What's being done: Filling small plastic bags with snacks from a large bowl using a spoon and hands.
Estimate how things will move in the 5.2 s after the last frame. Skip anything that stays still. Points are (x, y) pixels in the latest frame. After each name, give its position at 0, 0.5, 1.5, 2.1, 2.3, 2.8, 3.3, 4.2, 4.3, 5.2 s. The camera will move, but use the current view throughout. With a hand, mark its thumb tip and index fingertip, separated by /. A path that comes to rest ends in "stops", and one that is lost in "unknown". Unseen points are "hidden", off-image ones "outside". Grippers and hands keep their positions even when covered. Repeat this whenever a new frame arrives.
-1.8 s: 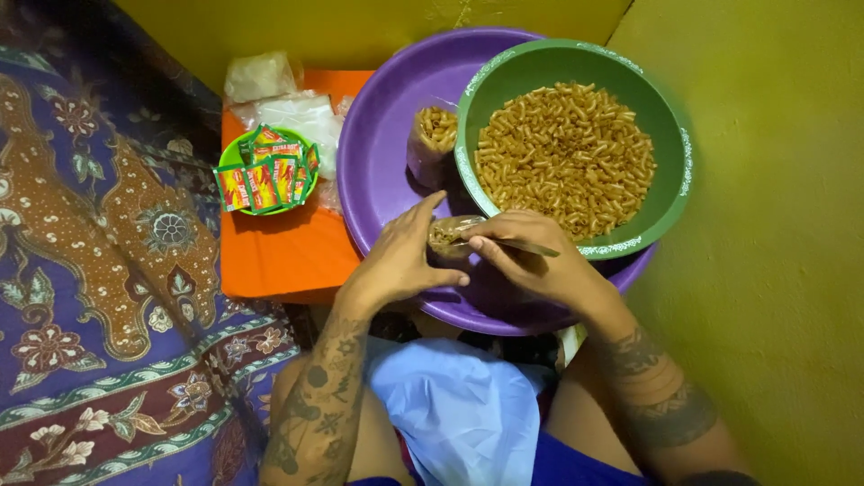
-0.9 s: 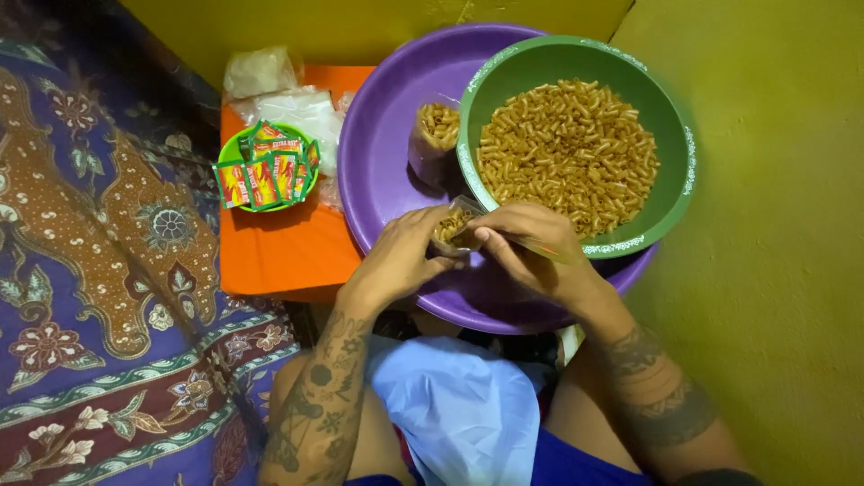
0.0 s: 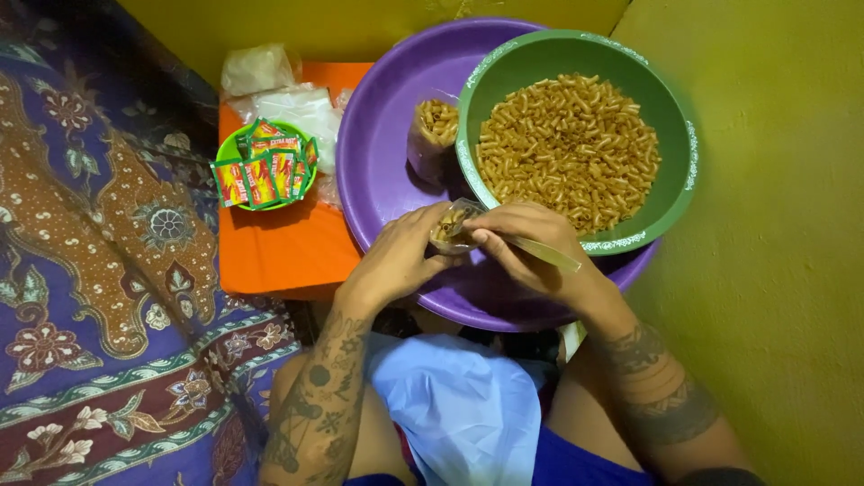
small clear plastic bag of snacks: (454, 228) (454, 230) (455, 227) (437, 212) (396, 184) (429, 210) (470, 234) (460, 241) (458, 242) (459, 228)
metal spoon: (510, 239) (511, 233) (511, 234) (608, 153) (590, 163) (586, 165) (593, 158) (512, 226) (508, 226) (504, 235)
left hand: (450, 265)/(455, 204) (451, 267)/(453, 206) (451, 272)/(454, 197) (434, 249)/(435, 193) (411, 223)/(395, 172) (426, 249)/(427, 191) (466, 272)/(467, 209) (470, 283)/(460, 219) (471, 289)/(459, 224) (469, 266)/(462, 213)
right hand: (478, 230)/(464, 227) (480, 227)/(469, 225) (482, 229)/(467, 226) (613, 140)/(577, 137) (587, 158)/(570, 160) (570, 159)/(561, 196) (595, 141)/(564, 164) (491, 223)/(479, 225) (494, 224)/(480, 225) (482, 232)/(470, 230)

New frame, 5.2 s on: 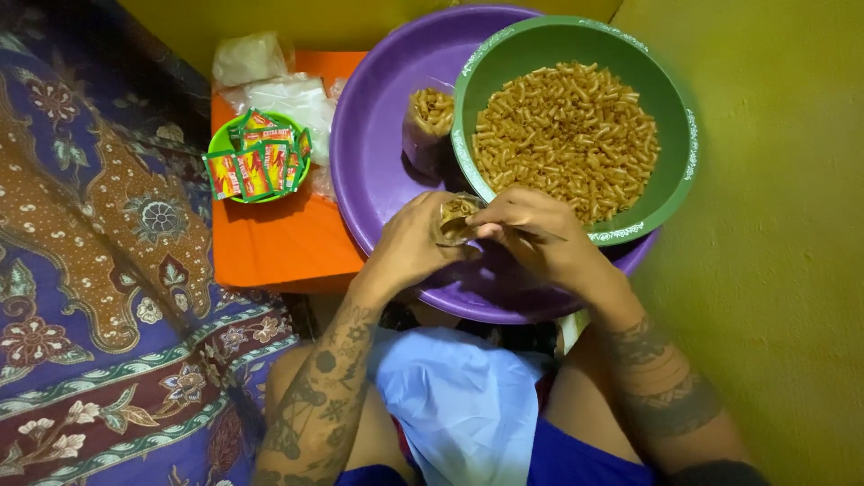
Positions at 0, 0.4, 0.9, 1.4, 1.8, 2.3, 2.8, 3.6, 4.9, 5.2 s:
small clear plastic bag of snacks: (456, 220) (455, 225) (452, 215) (451, 216) (452, 216) (452, 216) (453, 217) (452, 219) (455, 240) (457, 237)
left hand: (467, 259)/(459, 205) (462, 264)/(460, 199) (466, 250)/(454, 200) (472, 246)/(457, 197) (469, 248)/(459, 200) (470, 248)/(458, 198) (464, 247)/(461, 196) (461, 245)/(462, 201) (455, 218)/(461, 214) (459, 215)/(464, 209)
right hand: (480, 224)/(468, 222) (489, 224)/(476, 221) (489, 217)/(481, 216) (488, 217)/(480, 216) (489, 216)/(481, 218) (492, 214)/(481, 214) (491, 217)/(476, 216) (477, 224)/(459, 220) (483, 219)/(474, 210) (471, 236)/(469, 199)

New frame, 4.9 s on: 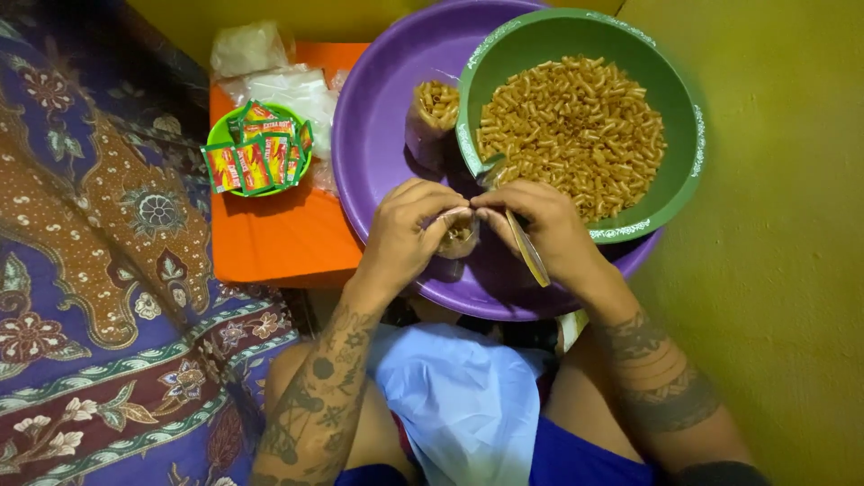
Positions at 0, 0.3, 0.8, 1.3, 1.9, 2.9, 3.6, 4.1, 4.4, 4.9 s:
small clear plastic bag of snacks: (458, 235) (459, 232) (465, 234) (464, 222) (464, 214) (458, 216) (454, 213) (423, 190) (428, 198) (448, 216)
metal spoon: (514, 227) (502, 230) (484, 232) (489, 220) (497, 215) (493, 216) (579, 161) (587, 154) (579, 157) (596, 144)
left hand: (458, 212)/(463, 209) (462, 210)/(468, 204) (468, 213)/(472, 206) (447, 225)/(461, 233) (445, 226)/(439, 225) (457, 247)/(445, 183) (453, 248)/(453, 192) (428, 230)/(416, 171) (431, 236)/(428, 178) (445, 253)/(448, 197)
right hand: (487, 214)/(477, 204) (473, 231)/(472, 193) (478, 222)/(466, 194) (474, 205)/(471, 191) (483, 196)/(478, 187) (481, 196)/(477, 189) (554, 144)/(539, 135) (581, 148)/(561, 156) (567, 156)/(556, 182) (588, 134)/(571, 146)

